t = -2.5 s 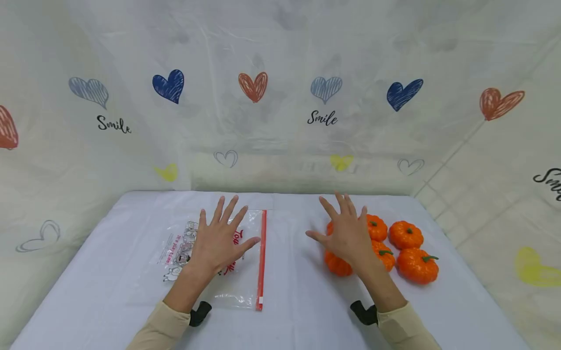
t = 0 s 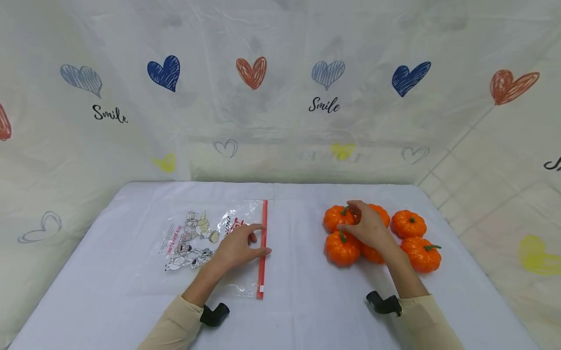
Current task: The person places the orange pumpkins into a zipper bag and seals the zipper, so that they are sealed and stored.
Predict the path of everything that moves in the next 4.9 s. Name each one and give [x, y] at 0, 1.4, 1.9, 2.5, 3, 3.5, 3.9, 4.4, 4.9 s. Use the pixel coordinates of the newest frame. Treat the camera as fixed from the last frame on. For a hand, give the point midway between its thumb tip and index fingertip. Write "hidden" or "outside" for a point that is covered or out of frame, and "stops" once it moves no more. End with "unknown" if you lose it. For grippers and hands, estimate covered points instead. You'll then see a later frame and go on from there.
clear zipper bag with red seal: [203, 248] [204, 243] [206, 241] [202, 236] [199, 236] [199, 236] [198, 234] [195, 238] [194, 239]
small orange pumpkin: [338, 220] [330, 208] [317, 208] [300, 211] [287, 213] [277, 213] [274, 213] [269, 217] [264, 221]
left hand: [275, 241] [269, 232] [269, 233] [263, 233] [258, 235] [260, 234] [258, 231] [255, 228] [254, 227]
right hand: [351, 215] [339, 205] [326, 206] [310, 209] [298, 209] [288, 210] [285, 211] [280, 215] [273, 217]

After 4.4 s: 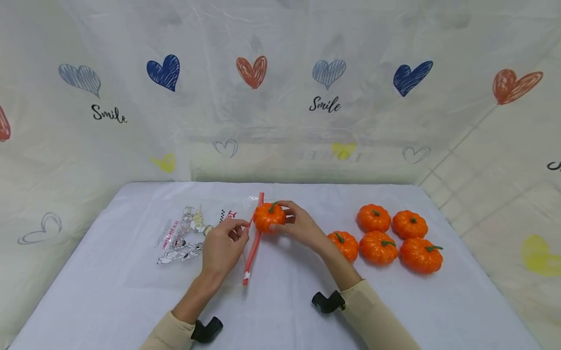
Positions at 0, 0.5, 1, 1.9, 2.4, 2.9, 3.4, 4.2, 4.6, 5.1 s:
small orange pumpkin: [269, 218] [264, 222] [261, 223] [260, 225] [259, 225] [258, 224] [254, 222] [246, 222] stops
right hand: [280, 215] [273, 218] [271, 219] [269, 223] [269, 224] [268, 223] [267, 221] [260, 223] [263, 222] [277, 218]

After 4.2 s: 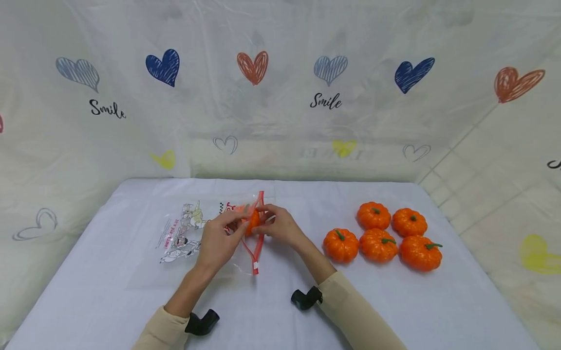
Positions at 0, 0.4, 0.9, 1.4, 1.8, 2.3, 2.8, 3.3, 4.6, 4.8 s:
clear zipper bag with red seal: [195, 237] [195, 236] [195, 236] [194, 233] [196, 228] [199, 224] stops
small orange pumpkin: [341, 245] [341, 245] [341, 245] [341, 245] [341, 245] [341, 245] [341, 245] [341, 245] [319, 243] [317, 243]
right hand: [261, 220] [263, 220] [278, 216] [301, 213] [319, 209] [335, 213] [347, 222] [351, 234] [328, 241] [327, 240]

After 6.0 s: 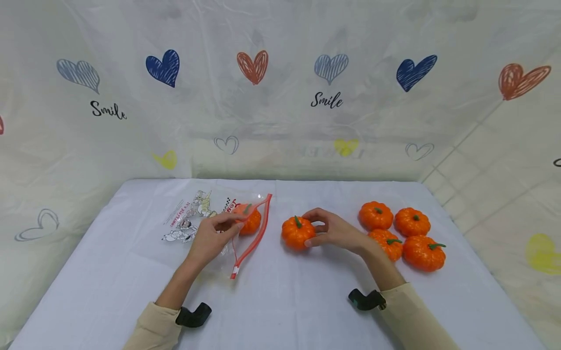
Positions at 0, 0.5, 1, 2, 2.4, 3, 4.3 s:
small orange pumpkin: [298, 232] [290, 226] [281, 227] [269, 230] [265, 226] [262, 222] [254, 218]
right hand: [311, 231] [303, 224] [292, 224] [281, 227] [278, 224] [276, 220] [271, 216]

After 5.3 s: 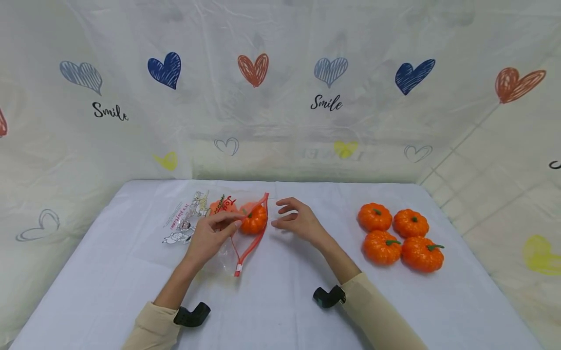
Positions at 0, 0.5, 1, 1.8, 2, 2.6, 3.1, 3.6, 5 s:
small orange pumpkin: [374, 218] [374, 218] [374, 218] [374, 218] [374, 218] [374, 218] [374, 218] [374, 218] [364, 213]
right hand: [282, 214] [303, 207] [322, 202] [354, 200] [360, 199] [381, 194] [388, 200] [390, 204] [373, 211]

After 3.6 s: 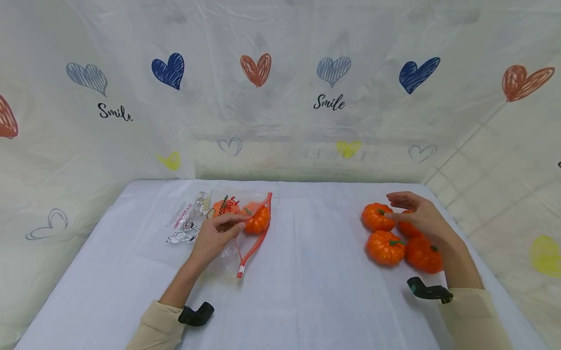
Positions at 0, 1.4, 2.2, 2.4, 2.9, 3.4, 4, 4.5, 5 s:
small orange pumpkin: [378, 218] [367, 213] [360, 206] [355, 206] [342, 210] [327, 213] [311, 220] [301, 225] [295, 228]
right hand: [394, 205] [376, 211] [370, 204] [367, 204] [355, 208] [341, 211] [325, 219] [315, 224] [309, 227]

